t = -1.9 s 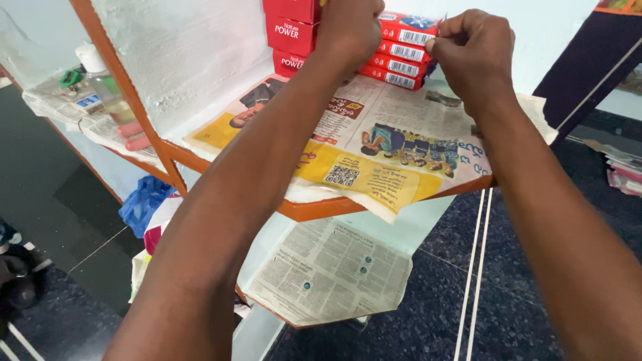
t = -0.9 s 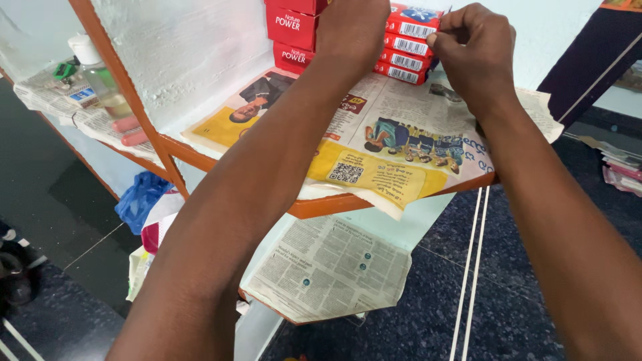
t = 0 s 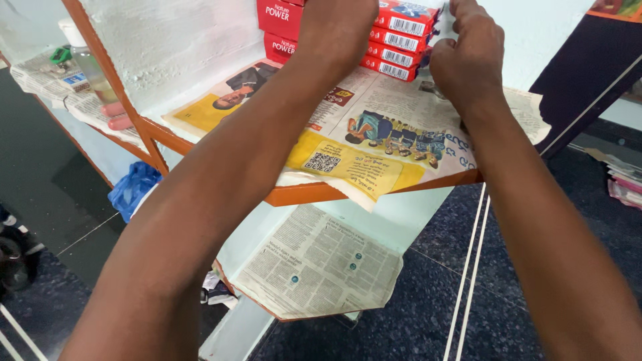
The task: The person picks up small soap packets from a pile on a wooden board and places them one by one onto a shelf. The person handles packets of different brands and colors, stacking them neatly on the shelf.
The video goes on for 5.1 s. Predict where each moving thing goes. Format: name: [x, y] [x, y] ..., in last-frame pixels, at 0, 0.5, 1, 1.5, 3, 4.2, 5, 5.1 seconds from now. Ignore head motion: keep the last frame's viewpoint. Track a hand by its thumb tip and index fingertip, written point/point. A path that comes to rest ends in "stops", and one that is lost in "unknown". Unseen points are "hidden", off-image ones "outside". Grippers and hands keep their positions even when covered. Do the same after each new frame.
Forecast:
right hand: [454, 40]/[451, 8] [456, 48]/[450, 23] [455, 51]/[453, 33] [456, 54]/[463, 17] outside unknown

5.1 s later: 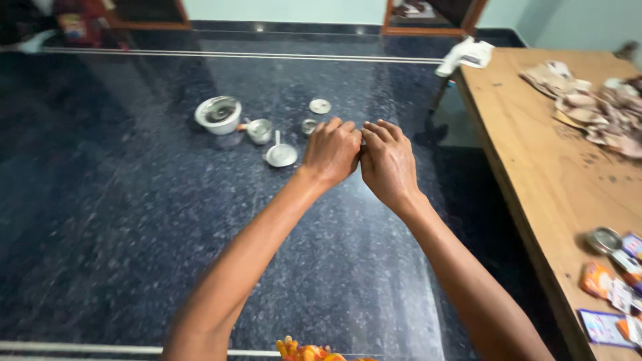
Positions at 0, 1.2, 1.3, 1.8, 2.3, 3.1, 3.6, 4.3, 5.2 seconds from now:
red Surf Excel soap packet: hidden [635, 261] [635, 261] [635, 261] [635, 261] [635, 261] [635, 261] [635, 261] [610, 275]
left hand: [355, 148]/[353, 146] [498, 124]/[500, 122] [502, 120]/[504, 117] [508, 103]/[508, 103] [556, 134]/[562, 128] [608, 204]/[615, 202] [624, 214]/[628, 215] [614, 242]/[621, 244] [611, 265]/[625, 268]
right hand: [369, 152]/[363, 131] [512, 125]/[513, 111] [515, 118]/[517, 105] [515, 104]/[522, 92] [563, 136]/[578, 121] [627, 202]/[641, 195] outside [605, 257]/[613, 263] [592, 265]/[592, 282]

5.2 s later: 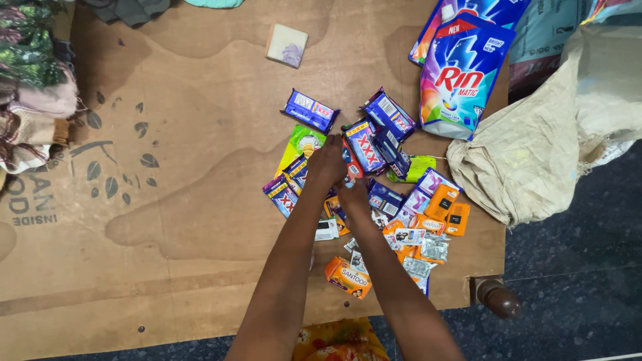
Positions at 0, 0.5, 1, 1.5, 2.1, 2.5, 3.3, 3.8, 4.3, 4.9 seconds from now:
red Surf Excel soap packet: [350, 163] [352, 174] [353, 207] [377, 204] [481, 277] outside outside outside outside outside
left hand: [337, 162]/[337, 137] [344, 160]/[336, 147] [343, 185]/[341, 181] [358, 202]/[350, 177] [468, 266]/[475, 248] outside outside outside outside outside
right hand: [334, 179]/[353, 173] [346, 192]/[355, 181] [363, 211]/[361, 209] [403, 217]/[400, 204] [488, 296]/[499, 272] outside outside outside outside outside

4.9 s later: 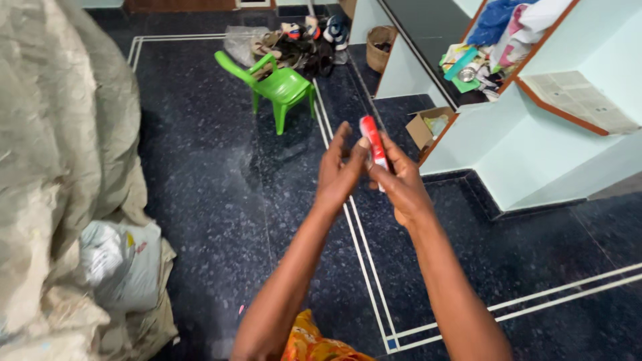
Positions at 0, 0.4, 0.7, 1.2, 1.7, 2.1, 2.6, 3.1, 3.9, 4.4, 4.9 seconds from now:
red Surf Excel soap packet: [373, 145] [385, 135] [416, 108] [481, 98] [533, 86] [554, 65] outside outside outside outside outside
left hand: [365, 146]/[349, 128] [382, 119]/[382, 101] [401, 100]/[401, 74] [457, 103]/[460, 64] [507, 90]/[509, 59] [522, 70]/[527, 45] [532, 11]/outside outside outside outside outside
right hand: [368, 164]/[376, 133] [383, 154]/[397, 119] [429, 138]/[459, 116] [489, 124]/[526, 105] [545, 115]/[579, 92] [566, 92]/[603, 70] [575, 34]/[609, 4] outside outside outside outside

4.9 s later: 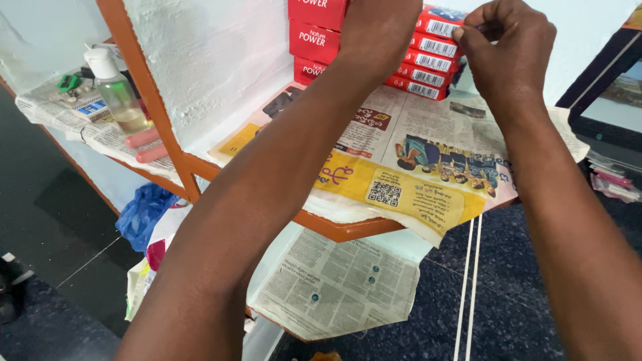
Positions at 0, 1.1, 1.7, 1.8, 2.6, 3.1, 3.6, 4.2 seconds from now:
red Surf Excel soap packet: [433, 22] [474, 17] hidden hidden hidden hidden hidden hidden
right hand: [465, 31]/[472, 29] [530, 15]/[538, 14] [532, 32]/[531, 16] [542, 42]/[539, 28] outside outside outside outside

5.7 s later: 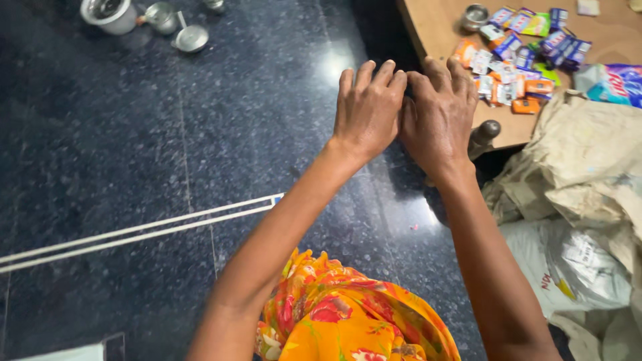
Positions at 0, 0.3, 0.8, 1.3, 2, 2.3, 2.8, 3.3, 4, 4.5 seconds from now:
dark blue soap packet: [564, 50] [564, 50] [564, 50] [564, 50] [564, 50] [564, 50] [564, 50] [553, 53] [539, 56] hidden
left hand: [394, 99]/[401, 75] [427, 95]/[436, 76] [447, 73]/[454, 64] [483, 57]/[487, 51] [516, 49]/[518, 46] [526, 51]/[527, 48] [523, 59]/[529, 52] [530, 70]/[536, 63] stops
right hand: [408, 101]/[409, 73] [441, 97]/[446, 74] [453, 83]/[467, 58] [489, 66]/[502, 46] [520, 56]/[530, 43] [530, 60]/[533, 55] [520, 74]/[525, 71] [498, 96]/[503, 100] [502, 100]/[497, 99] [505, 95]/[500, 95]

